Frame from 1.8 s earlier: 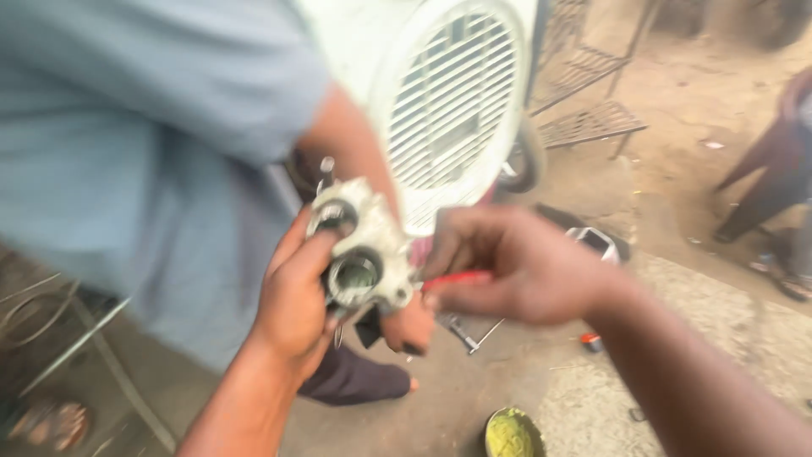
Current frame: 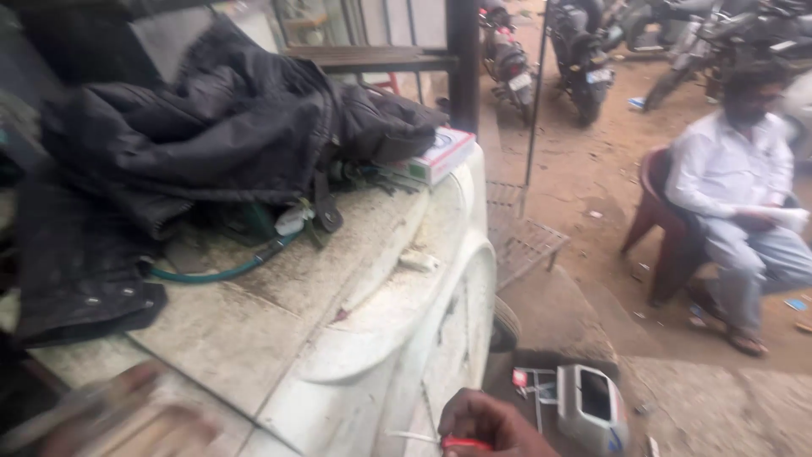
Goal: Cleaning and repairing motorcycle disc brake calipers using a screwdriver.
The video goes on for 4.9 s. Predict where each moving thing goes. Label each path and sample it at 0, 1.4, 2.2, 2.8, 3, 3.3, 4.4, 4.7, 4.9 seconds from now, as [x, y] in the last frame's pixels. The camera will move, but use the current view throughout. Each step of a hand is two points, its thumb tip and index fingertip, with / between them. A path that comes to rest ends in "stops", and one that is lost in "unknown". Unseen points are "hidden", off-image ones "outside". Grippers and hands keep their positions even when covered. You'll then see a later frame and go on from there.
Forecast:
metal brake caliper: [121, 425] [256, 268] [228, 259] [241, 253] [239, 249] [239, 249] [257, 246] stops
red-handled screwdriver: hidden [295, 277] [268, 256] [300, 264] [285, 268] [279, 279] [328, 285] [322, 291] [321, 287]
left hand: [197, 412]/[213, 341] [216, 254]/[241, 244] [197, 252]/[240, 246] [214, 249]/[234, 246] [214, 249]/[221, 251] [221, 248]/[194, 258] [252, 244]/[208, 219] [246, 243]/[215, 222] [252, 240]/[220, 227]

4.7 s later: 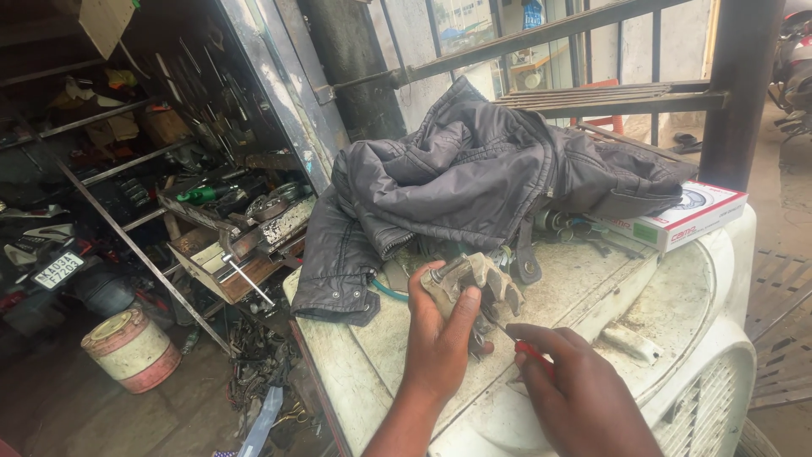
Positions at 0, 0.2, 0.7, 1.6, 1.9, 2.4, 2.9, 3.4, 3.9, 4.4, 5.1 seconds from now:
metal brake caliper: [476, 293] [475, 291] [479, 292] [479, 295] [475, 292] [472, 289] [471, 289] [471, 302] [472, 321] [468, 331] [488, 329]
red-handled screwdriver: [524, 348] [524, 344] [522, 337] [506, 334] [507, 330] [507, 330] [501, 326] [533, 349] [534, 364] [565, 387] [573, 356]
left hand: [471, 290]/[446, 264] [476, 290]/[449, 269] [482, 292]/[456, 277] [481, 300]/[463, 282] [478, 299]/[458, 282] [467, 293]/[447, 280] [465, 292]/[453, 280] [435, 291]/[450, 289] [432, 299]/[452, 294] [429, 306]/[449, 280] [482, 336]/[457, 287]
right hand: [516, 352]/[515, 327] [521, 351]/[518, 325] [522, 349]/[517, 325] [509, 345]/[512, 323] [513, 340]/[508, 329] [517, 347]/[511, 330] [508, 342]/[506, 325] [519, 352]/[514, 341] [532, 374]/[530, 363] [564, 398]/[560, 388] [578, 367]/[574, 352]

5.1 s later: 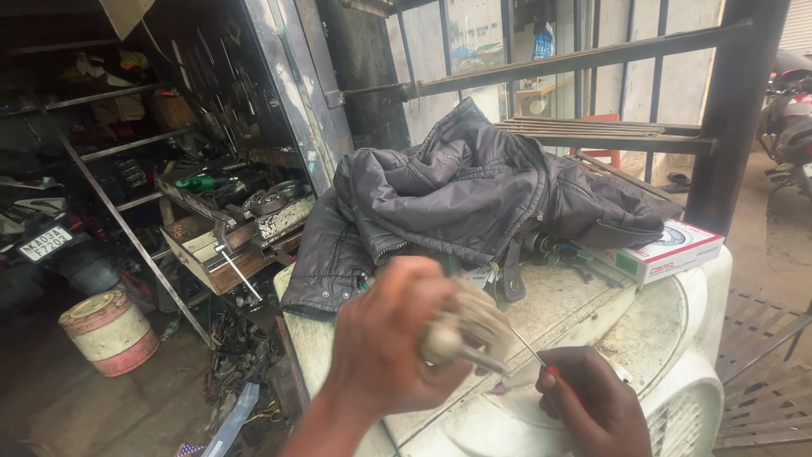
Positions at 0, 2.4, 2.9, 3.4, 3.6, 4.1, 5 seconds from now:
metal brake caliper: [467, 328] hidden hidden hidden [418, 298] [435, 333] [443, 340]
red-handled screwdriver: [546, 368] hidden hidden hidden [551, 372] [543, 373] [502, 386]

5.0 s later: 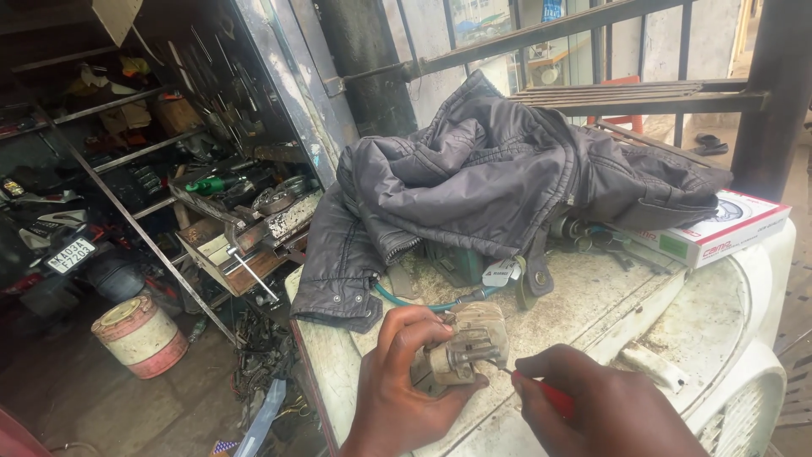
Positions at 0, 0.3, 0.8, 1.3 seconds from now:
red-handled screwdriver: [535, 385] [532, 376] [520, 390] [498, 384]
right hand: [531, 395]/[536, 380] [544, 406]/[541, 379] [526, 414]/[529, 380] [513, 425]/[513, 386]

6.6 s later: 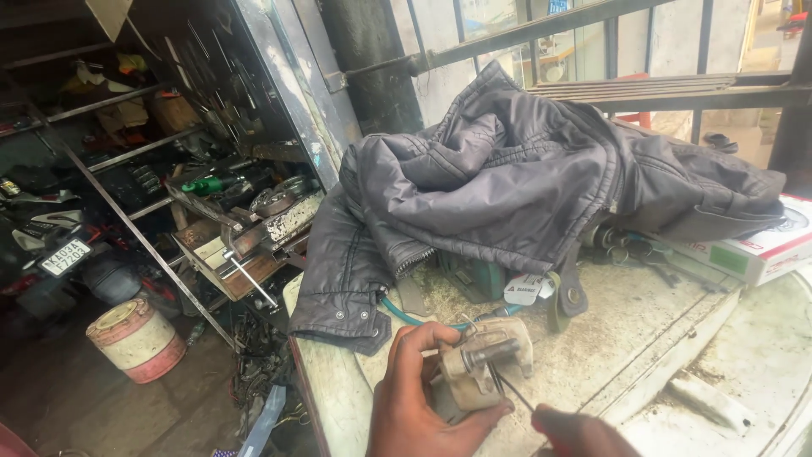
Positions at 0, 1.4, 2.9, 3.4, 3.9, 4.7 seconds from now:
metal brake caliper: [482, 364] [492, 356] [480, 352] [494, 367] [509, 378] [493, 362]
red-handled screwdriver: [529, 408] [531, 418] [552, 397] [550, 398] [570, 392] [608, 382]
left hand: [507, 409]/[454, 338] [512, 415]/[455, 308] [495, 401]/[448, 300] [502, 422]/[460, 304] [506, 426]/[488, 342] [468, 420]/[462, 309]
right hand: [548, 429]/[543, 413] outside/[542, 416] [576, 424]/[560, 396] [598, 450]/[551, 387] [593, 440]/[573, 421] [577, 417]/[555, 411]

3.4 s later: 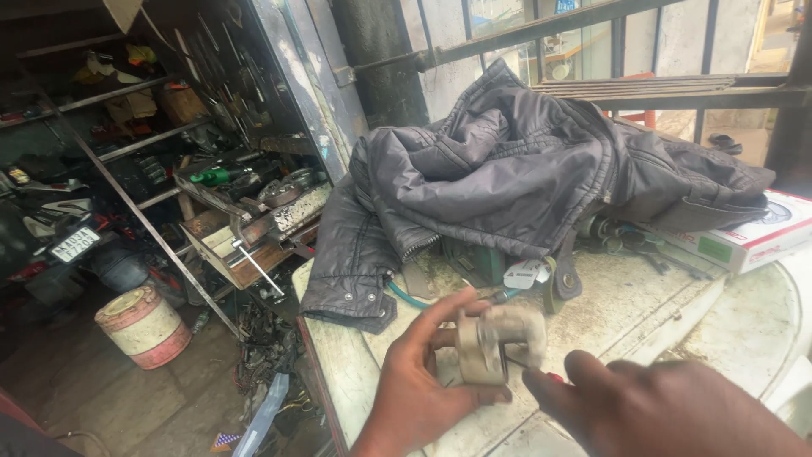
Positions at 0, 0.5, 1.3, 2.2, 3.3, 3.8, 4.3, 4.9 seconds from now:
metal brake caliper: [495, 344] [508, 354] [495, 339] [470, 345] [481, 357] [470, 345] [483, 359] [488, 362]
red-handled screwdriver: [546, 376] [564, 370] [599, 359] [523, 382] [570, 427] [536, 400] [535, 398] [522, 422]
left hand: [501, 393]/[465, 287] [505, 398]/[490, 323] [471, 388]/[466, 292] [444, 313]/[448, 292] [463, 338]/[442, 292] [484, 351]/[454, 300] [471, 378]/[473, 315] [500, 378]/[483, 331]
right hand: [588, 422]/[547, 366] [584, 410]/[566, 394] [570, 389]/[550, 387] [529, 409]/[520, 370] [574, 432]/[586, 415] [547, 413]/[553, 393] [543, 414]/[553, 403] [569, 446]/[553, 411]

